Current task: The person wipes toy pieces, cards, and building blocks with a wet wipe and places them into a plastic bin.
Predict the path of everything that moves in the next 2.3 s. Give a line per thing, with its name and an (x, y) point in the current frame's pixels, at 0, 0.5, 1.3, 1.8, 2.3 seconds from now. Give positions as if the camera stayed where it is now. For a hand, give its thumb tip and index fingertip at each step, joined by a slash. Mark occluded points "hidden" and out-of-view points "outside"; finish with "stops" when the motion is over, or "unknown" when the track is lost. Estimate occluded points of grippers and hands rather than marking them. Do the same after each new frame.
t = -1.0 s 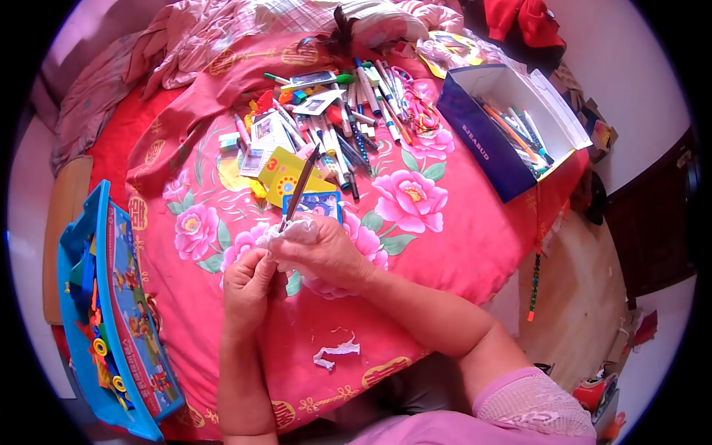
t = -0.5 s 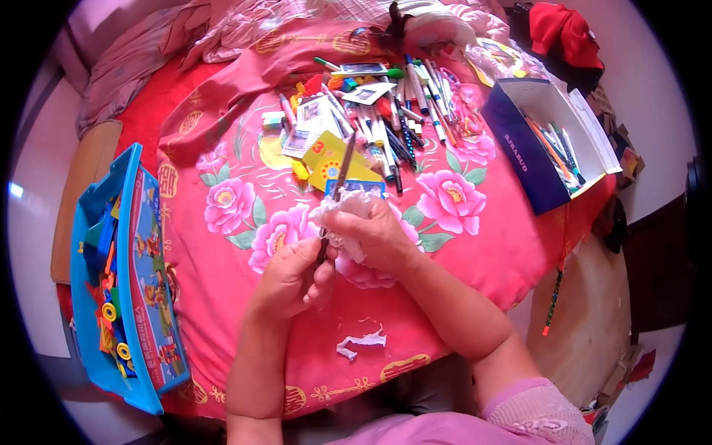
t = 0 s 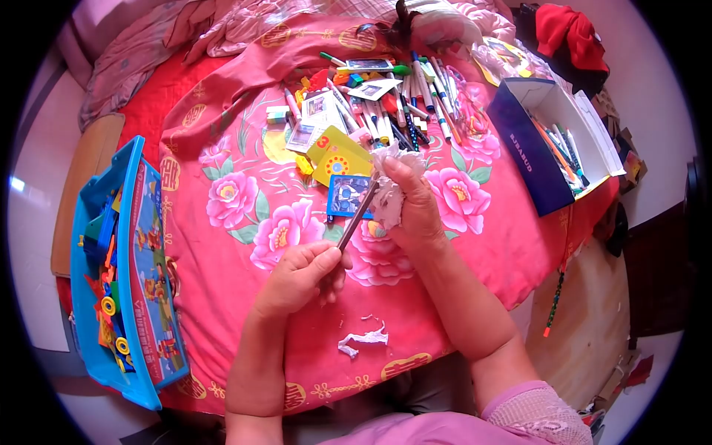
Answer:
dark slim pen: (363, 207) (331, 188) (496, 127) hidden hidden
crumpled white wet wipe: (392, 184) (338, 228) (310, 243) (312, 240) (321, 270)
blue-bordered picture card: (349, 196) (349, 196) (349, 196) (349, 196) (358, 209)
left hand: (332, 247)/(345, 266) (301, 225)/(311, 230) (506, 144)/(509, 159) (355, 105)/(360, 104) (341, 206)/(324, 186)
right hand: (390, 160)/(376, 163) (322, 240)/(328, 236) (306, 252)/(317, 247) (308, 254)/(309, 241) (318, 288)/(320, 286)

